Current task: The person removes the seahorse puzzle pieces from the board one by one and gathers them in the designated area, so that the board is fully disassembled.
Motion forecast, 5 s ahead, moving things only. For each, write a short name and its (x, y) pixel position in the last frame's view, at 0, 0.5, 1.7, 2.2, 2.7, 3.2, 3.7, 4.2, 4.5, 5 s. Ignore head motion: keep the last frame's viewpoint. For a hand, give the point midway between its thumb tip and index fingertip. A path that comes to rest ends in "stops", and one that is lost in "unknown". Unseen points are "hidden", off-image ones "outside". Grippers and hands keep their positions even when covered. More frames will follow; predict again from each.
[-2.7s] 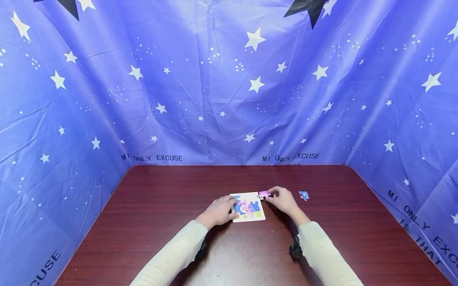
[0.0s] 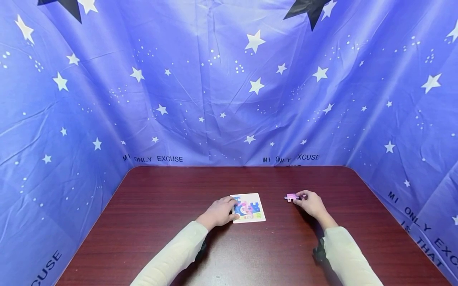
right hand: (300, 200) (300, 199) (300, 198) (300, 198) (300, 198) (300, 198) (296, 197) (286, 195) (278, 197) (268, 198)

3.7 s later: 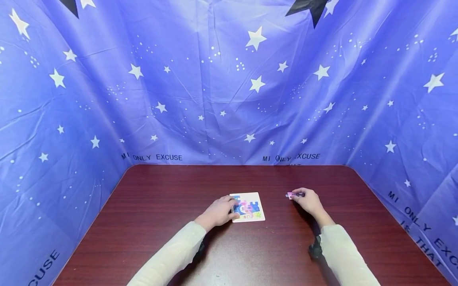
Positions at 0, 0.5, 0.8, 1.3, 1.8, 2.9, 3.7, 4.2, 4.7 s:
right hand: (296, 196) (286, 195) (278, 196) (267, 197) (260, 199) (247, 202) (244, 202) stops

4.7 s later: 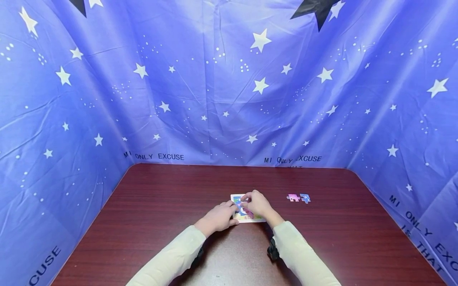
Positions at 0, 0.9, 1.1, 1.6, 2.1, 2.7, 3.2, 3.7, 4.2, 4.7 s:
blue and green puzzle piece: (237, 199) (238, 199) (238, 199) (238, 199) (238, 199) (239, 198) (243, 197) (247, 196) (250, 196) (254, 196)
right hand: (244, 204) (244, 204) (245, 204) (245, 204) (244, 203) (246, 201) (250, 200) (254, 199) (259, 199) (262, 199)

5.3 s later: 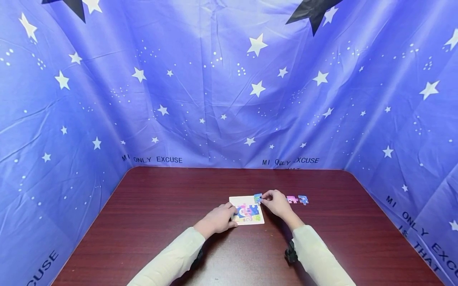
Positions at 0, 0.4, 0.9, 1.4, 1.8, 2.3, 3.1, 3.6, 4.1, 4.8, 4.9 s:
blue and green puzzle piece: (258, 198) (262, 198) (266, 199) (270, 199) (273, 199) (275, 199) stops
right hand: (266, 201) (270, 201) (274, 202) (278, 203) (282, 204) (283, 203) stops

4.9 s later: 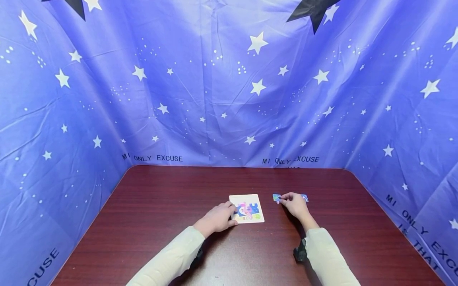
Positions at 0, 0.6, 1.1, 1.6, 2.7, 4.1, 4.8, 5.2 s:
right hand: (285, 201) (283, 202) (277, 203) (272, 203) (260, 209) stops

